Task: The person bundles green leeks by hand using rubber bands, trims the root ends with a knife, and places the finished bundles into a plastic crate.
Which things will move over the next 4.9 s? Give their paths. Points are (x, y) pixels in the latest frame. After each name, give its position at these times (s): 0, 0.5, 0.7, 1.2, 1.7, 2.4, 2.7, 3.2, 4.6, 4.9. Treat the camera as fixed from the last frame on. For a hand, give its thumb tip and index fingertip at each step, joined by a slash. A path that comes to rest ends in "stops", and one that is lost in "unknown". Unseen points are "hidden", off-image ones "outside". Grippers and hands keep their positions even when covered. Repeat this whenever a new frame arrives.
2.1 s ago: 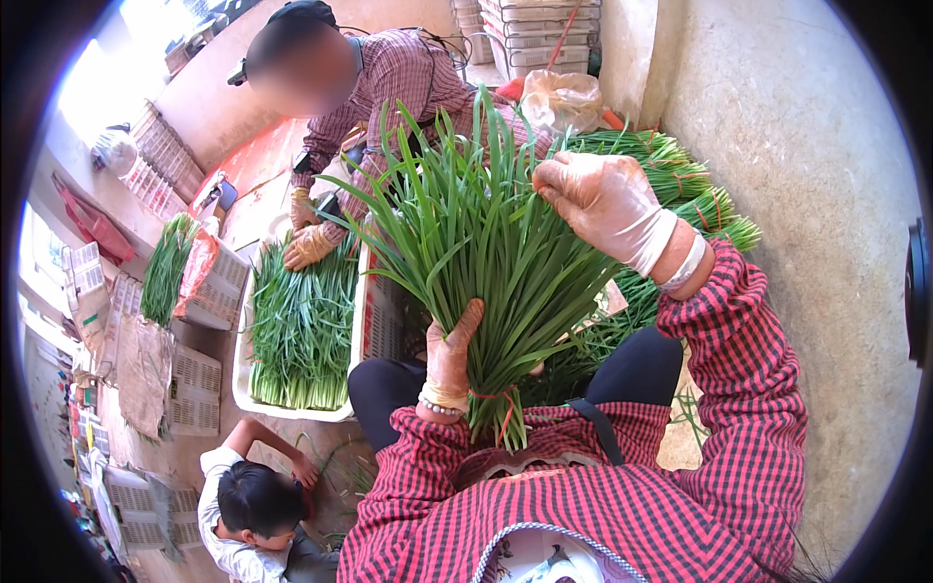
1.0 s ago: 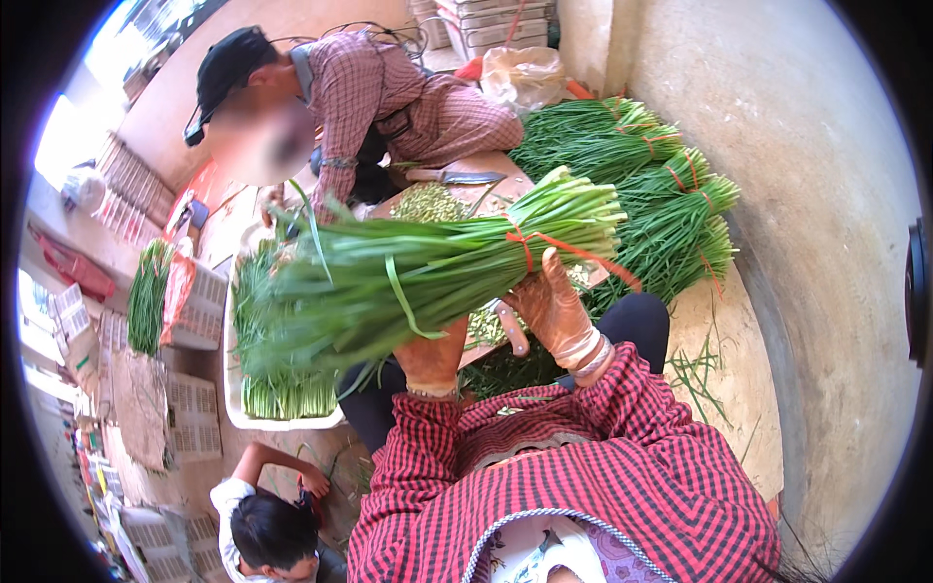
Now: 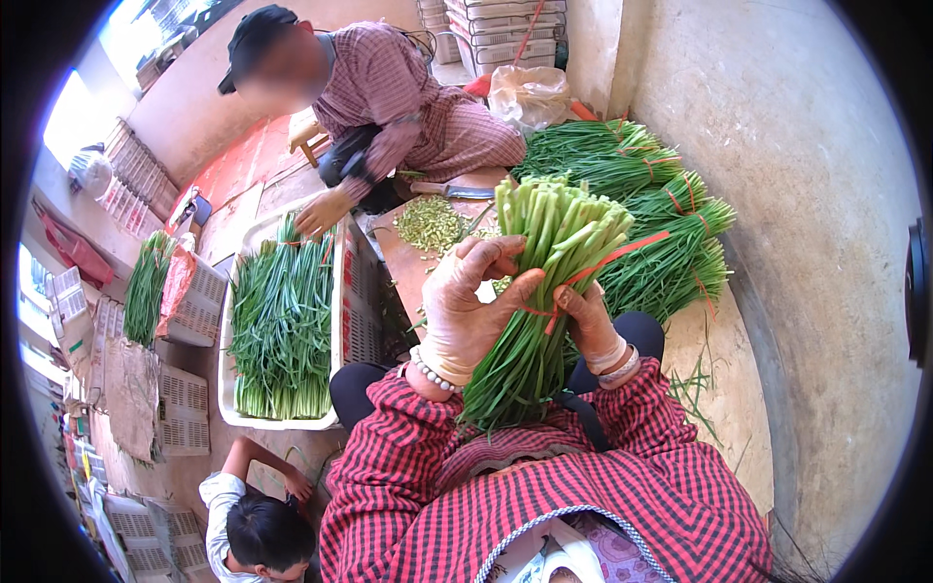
trimmed leek bundle with red band: (536, 306) (534, 317) (535, 318) (520, 332) (516, 335) (515, 339) (515, 341) (506, 342) (519, 337) (540, 340)
single leek stalk: hidden (350, 250) (381, 303) hidden hidden hidden hidden hidden hidden hidden
left hand: (533, 277)/(523, 248) (161, 221)/(169, 202) (314, 228)/(311, 226) (491, 285)/(490, 254) (485, 291)/(488, 281) (475, 301)/(468, 288) (460, 308)/(455, 300) (485, 351)/(443, 283) (536, 373)/(517, 329) (551, 381)/(537, 330)
right hand: (559, 290)/(546, 261) (548, 298)/(541, 281) (552, 296)/(544, 283) (521, 316)/(514, 296) (516, 322)/(510, 303) (513, 327)/(506, 305) (508, 332)/(500, 312) (503, 327)/(495, 308) (548, 280)/(547, 268) (572, 281)/(564, 270)

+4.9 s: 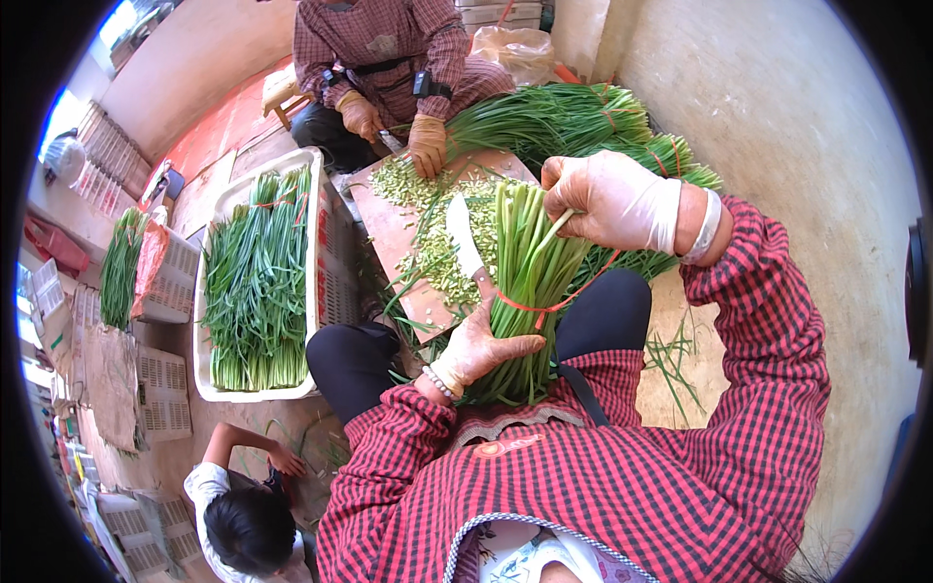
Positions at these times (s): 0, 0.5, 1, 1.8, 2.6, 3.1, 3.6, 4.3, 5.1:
trimmed leek bundle with red band: (525, 299) (531, 302) (531, 295) (502, 294) (499, 299) (504, 302) (514, 311) (409, 268) (340, 313)
left hand: (537, 342)/(521, 288) (540, 348)/(528, 290) (537, 342)/(527, 287) (510, 341)/(497, 286) (495, 340)/(494, 295) (484, 331)/(494, 291) (501, 332)/(510, 300) (337, 253)/(402, 215) (257, 321)/(259, 299)
right hand: (562, 234)/(554, 221) (573, 237)/(564, 221) (603, 170)/(613, 154) (529, 159)/(528, 177) (534, 218)/(525, 199) (540, 218)/(537, 214) (571, 276)/(556, 255) (489, 195)/(469, 124) (427, 362)/(387, 326)

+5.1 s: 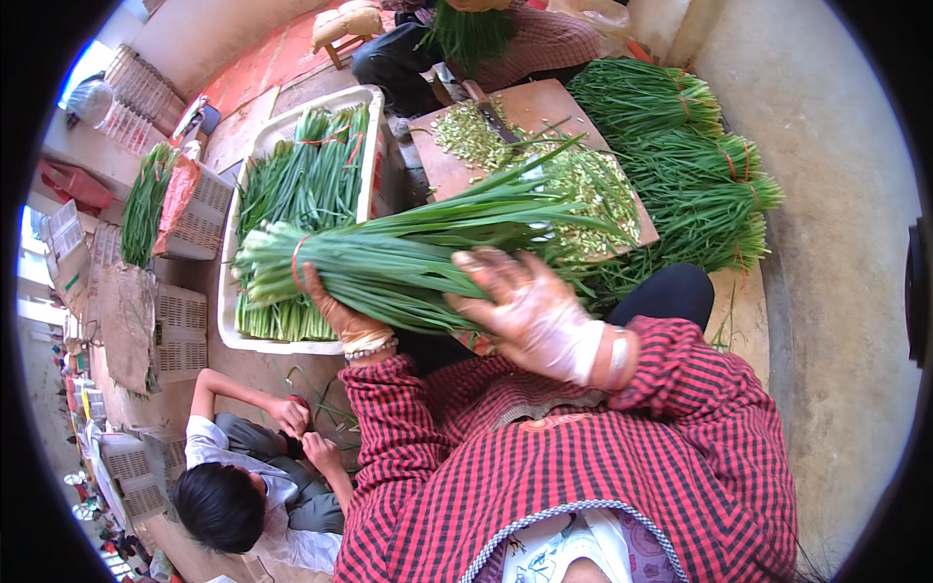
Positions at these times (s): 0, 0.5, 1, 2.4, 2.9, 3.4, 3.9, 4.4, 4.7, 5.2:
trimmed leek bundle with red band: (401, 265) (373, 279) (386, 275) (371, 261) (435, 267) (452, 267) (437, 256) (464, 251) (475, 260) (485, 258)
left hand: (306, 266)/(309, 241) (289, 349)/(288, 330) (300, 442)/(300, 432) (276, 312)/(287, 282) (431, 286)/(452, 232) (410, 248)/(425, 196) (453, 227)/(390, 177) (488, 235)/(423, 179) (509, 252)/(444, 179) (511, 236)/(470, 173)
right hand: (496, 333)/(461, 290) (576, 264)/(567, 248) (535, 351)/(518, 347) (547, 212)/(527, 207) (493, 261)/(474, 178) (443, 277)/(436, 193) (444, 181)/(465, 184) unknown

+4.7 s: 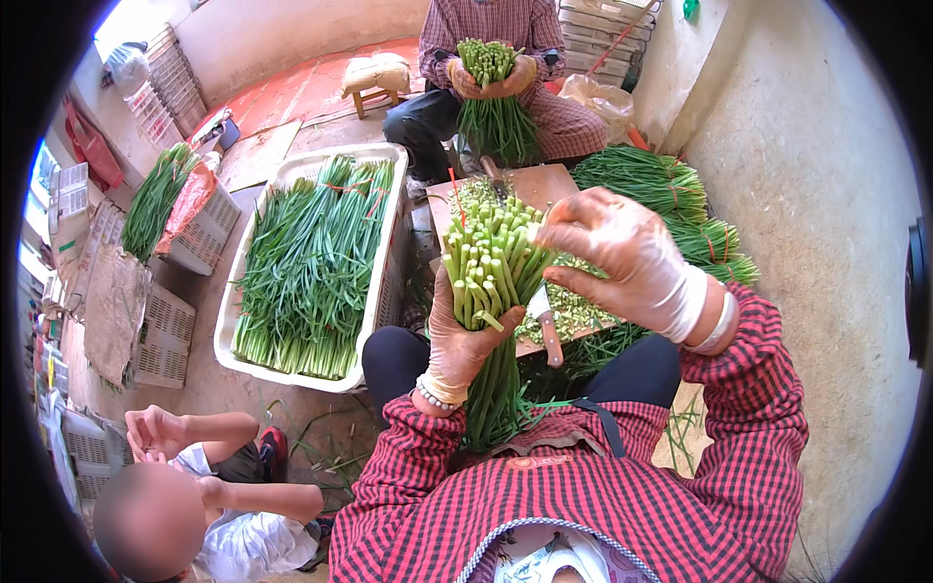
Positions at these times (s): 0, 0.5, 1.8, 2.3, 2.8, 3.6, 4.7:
trimmed leek bundle with red band: (491, 321) (499, 320) (474, 323) (488, 320) (488, 325) (501, 322) (506, 340)
left hand: (521, 317)/(473, 250) (522, 304)/(493, 247) (455, 291)/(441, 261) (507, 303)/(449, 254) (510, 304)/(448, 258) (523, 308)/(460, 255) (512, 352)/(511, 296)
right hand: (559, 270)/(548, 238) (654, 146)/(648, 142) (479, 348)/(489, 298) (502, 247)/(498, 229) (492, 283)/(497, 258) (600, 174)/(595, 145) (553, 236)/(547, 224)

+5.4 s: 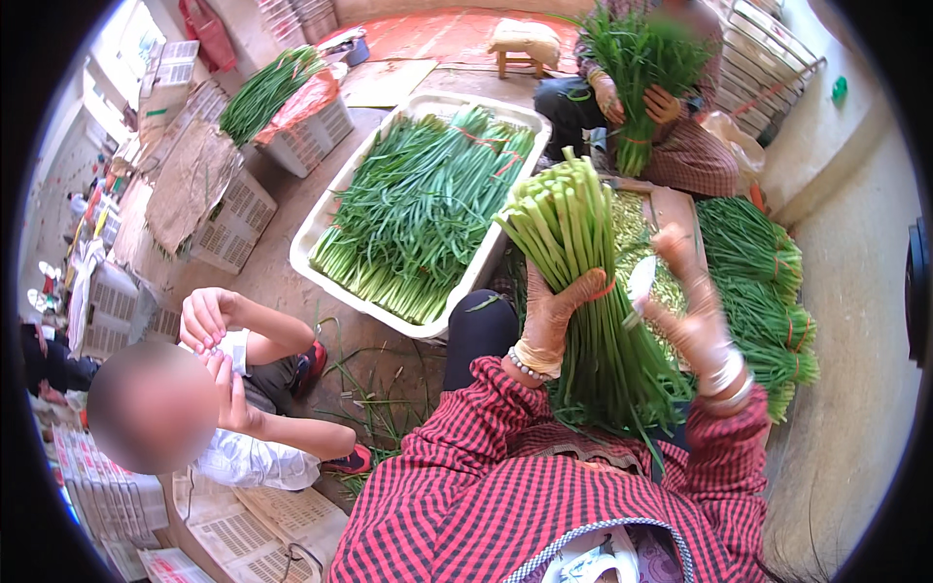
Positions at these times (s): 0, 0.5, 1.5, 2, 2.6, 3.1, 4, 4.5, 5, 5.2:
trimmed leek bundle with red band: (590, 306) (541, 284) (351, 89) (411, 157) (400, 153) (409, 163) (399, 160) stops
left hand: (602, 282)/(577, 237) (546, 259)/(523, 230) (351, 128)/(331, 87) (417, 160)/(401, 148) (399, 168)/(387, 143) (417, 173)/(398, 160) (408, 151)/(404, 149) (343, 236)/(337, 236) (524, 275)/(518, 249) (456, 236)/(455, 225)
right hand: (637, 301)/(659, 233) (544, 314)/(558, 238) (587, 261)/(581, 256) (619, 304)/(619, 302) (612, 296)/(610, 292) (606, 293)/(606, 289) (655, 310)/(655, 301) (687, 321)/(685, 310) (735, 355)/(734, 343) (748, 386)/(748, 376)

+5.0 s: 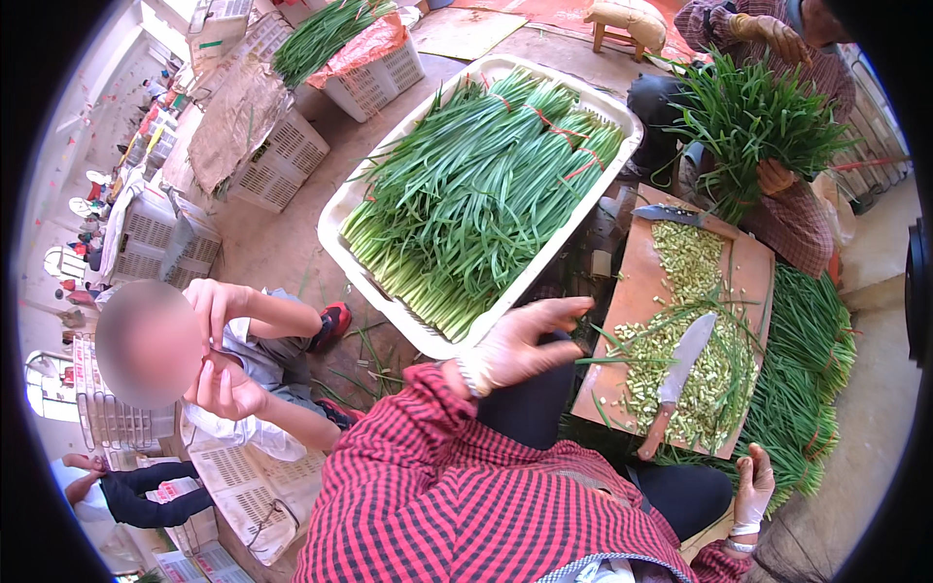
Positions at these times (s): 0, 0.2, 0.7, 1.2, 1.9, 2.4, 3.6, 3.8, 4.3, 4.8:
untrimmed leek bundle with red band: (765, 463) (765, 463) (765, 463) (765, 463) (765, 463) (765, 463) (776, 505) (729, 476) (549, 254) (603, 316)
knife with wooden handle and pale blade: (675, 383) (675, 383) (675, 383) (675, 383) (675, 383) (675, 383) (675, 383) (675, 383) (675, 383) (649, 393)
left hand: (563, 327)/(567, 294) (500, 254)/(503, 240) (410, 195)/(403, 186) (410, 192)/(405, 193) (580, 363)/(600, 322) (556, 291)/(555, 277) (741, 331)/(736, 314) (782, 423)/(799, 389) unknown
right hand: (748, 461)/(754, 447) (747, 490)/(752, 478) (743, 485)/(748, 477) (741, 481)/(746, 474) (731, 488)/(741, 478) (687, 509)/(684, 513) (770, 544)/(795, 530) (724, 564)/(769, 530) (646, 421)/(665, 412) (648, 407)/(656, 401)

